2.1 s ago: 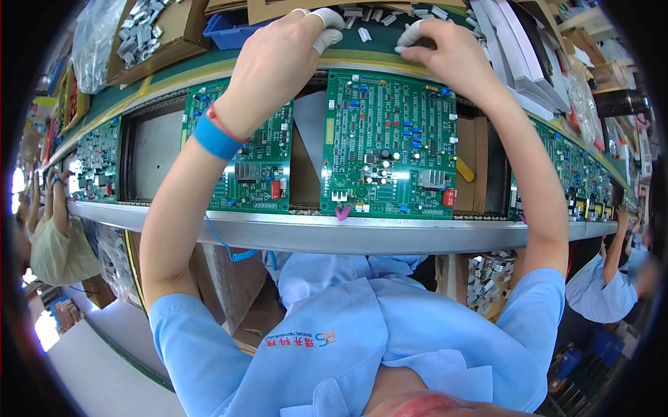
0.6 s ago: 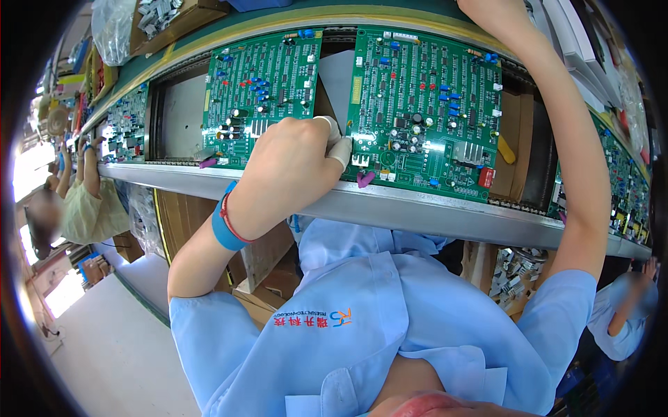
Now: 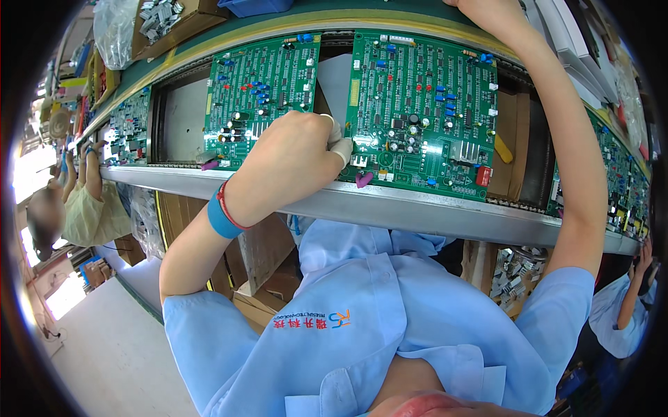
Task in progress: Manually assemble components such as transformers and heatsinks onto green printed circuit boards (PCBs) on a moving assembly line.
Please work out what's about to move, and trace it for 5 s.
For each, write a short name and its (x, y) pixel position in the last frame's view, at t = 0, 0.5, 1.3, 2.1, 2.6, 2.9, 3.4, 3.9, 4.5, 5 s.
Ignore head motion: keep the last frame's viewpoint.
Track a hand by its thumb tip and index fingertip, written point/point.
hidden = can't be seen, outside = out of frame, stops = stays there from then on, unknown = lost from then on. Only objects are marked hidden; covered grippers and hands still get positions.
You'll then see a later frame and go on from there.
narrow white pin connector: hidden hidden hidden (182, 92) (164, 141) (192, 141) (212, 143) stops
long white pin connector: hidden hidden hidden (259, 21) (250, 40) (250, 43) stops
left hand: (340, 147)/(322, 157) (342, 146)/(323, 150) outside (191, 100)/(189, 81) (174, 139)/(173, 123) (197, 143)/(198, 140) (213, 141)/(209, 144) (188, 106)/(183, 111) (171, 20)/(178, 10) (159, 26)/(162, 20)
right hand: outside outside (465, 7)/(465, 1) (263, 27)/(269, 19) (253, 40)/(255, 36) (243, 42)/(245, 30) (344, 13)/(338, 0) (411, 5)/outside (588, 34)/(585, 25) (599, 65)/(591, 43)

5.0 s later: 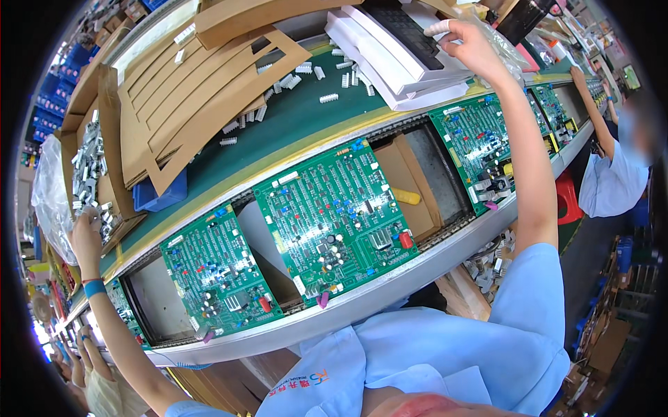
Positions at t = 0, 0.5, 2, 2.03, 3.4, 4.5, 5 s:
small silver heatsink: (90, 213) (91, 227) (301, 272) (302, 271) (327, 267) stops
left hand: (93, 225)/(92, 218) (93, 228)/(88, 220) (284, 281)/(285, 264) (289, 280)/(290, 265) (111, 202)/(107, 194) (151, 315)/(143, 306) (197, 320)/(193, 311)
right hand: (441, 46)/(424, 32) (440, 48)/(433, 38) (326, 236)/(306, 220) (326, 232)/(306, 216) (324, 218)/(299, 199) (210, 305)/(194, 302) (232, 257)/(199, 245)

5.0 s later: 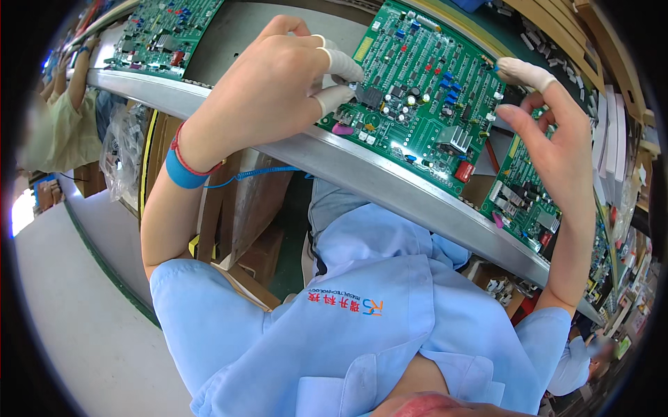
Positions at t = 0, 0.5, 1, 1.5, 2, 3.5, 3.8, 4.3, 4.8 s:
right hand: (508, 109)/(503, 66) (533, 134)/(536, 103) (538, 136)/(539, 106) stops

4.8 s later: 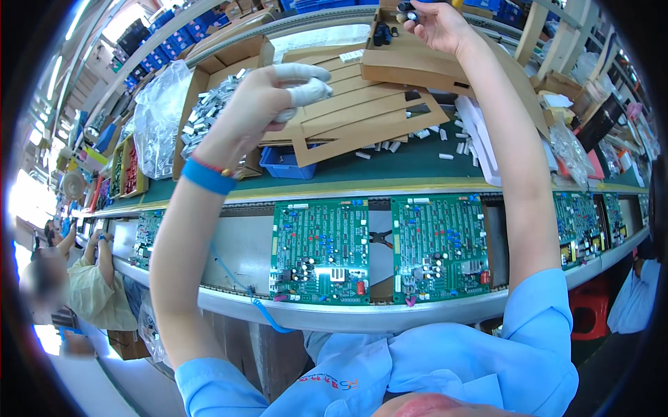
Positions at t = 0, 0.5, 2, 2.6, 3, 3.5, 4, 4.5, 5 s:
wide white connector: (323, 89) (357, 186) (408, 244) (413, 257) (417, 265) stops
black cylindrical capacitor: (407, 9) (485, 158) (438, 275) stops
black cylindrical capacitor: hidden hidden (481, 265) (493, 269) (500, 271) (388, 278) (307, 280) (310, 282) (305, 277)
left hand: (317, 89)/(321, 75) (375, 224)/(376, 209) (399, 272)/(399, 264) (438, 288)/(431, 281) (435, 296)/(442, 279) (291, 254)/(297, 249) (207, 286)/(228, 279) (242, 271)/(247, 262) (275, 285)/(274, 275)
right hand: (409, 5)/(400, 10) (478, 134)/(451, 125) (455, 275)/(450, 254) (497, 288)/(499, 256) (493, 292)/(489, 267) (388, 285)/(382, 269) (305, 288)/(300, 275) (310, 289)/(305, 278) (316, 297)/(305, 279)

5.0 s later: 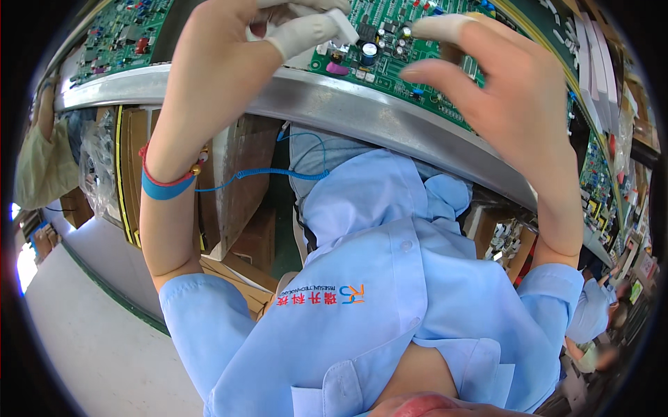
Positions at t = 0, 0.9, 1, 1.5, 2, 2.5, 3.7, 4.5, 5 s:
wide white connector: (342, 26) (385, 70) (404, 75) (405, 84) stops
finned aluminium heatsink: hidden hidden hidden hidden hidden hidden (577, 222) (548, 157) (540, 155)
left hand: (341, 26)/(339, 12) (381, 71)/(382, 56) (415, 87)/(416, 70) (340, 72)/(366, 54) (136, 210)/(130, 223) (281, 72)/(266, 69) (143, 148)/(143, 154) (117, 212)/(122, 220) (80, 220)/(88, 225)
right hand: (415, 76)/(412, 36) (503, 131)/(505, 107) (500, 129)/(501, 105) (539, 127)/(532, 108) (566, 139)/(563, 120) (560, 267)/(563, 268) (577, 232)/(583, 201) (549, 170)/(560, 152) (541, 168)/(554, 153)

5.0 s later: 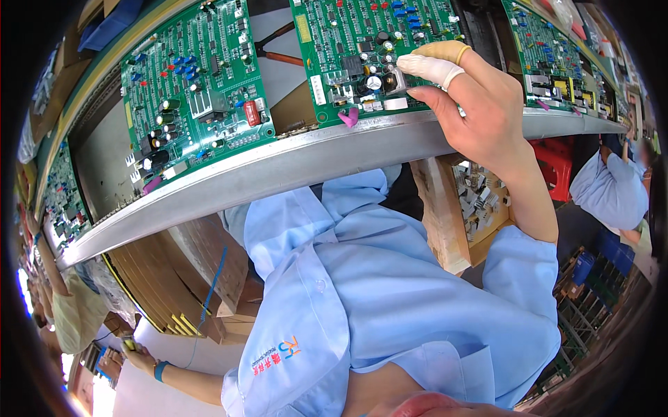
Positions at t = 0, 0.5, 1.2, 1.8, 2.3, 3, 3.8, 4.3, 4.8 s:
yellow and black transformer: (129, 345) (83, 277) (439, 53) (433, 70) (431, 71) (414, 50) (404, 39) (432, 63) (426, 71)
left hand: (122, 339)/(130, 339) (68, 275)/(65, 250) (415, 68)/outside (414, 82)/(480, 19) (413, 69)/(472, 16) (409, 72)/(427, 10) (401, 73)/(401, 5) (424, 66)/(437, 37) (404, 69)/(427, 37)
right hand: (416, 93)/(408, 65) (434, 93)/(418, 76) (504, 194)/(509, 189) (478, 185)/(489, 183) (478, 183)/(490, 183) (480, 182)/(491, 178) stops

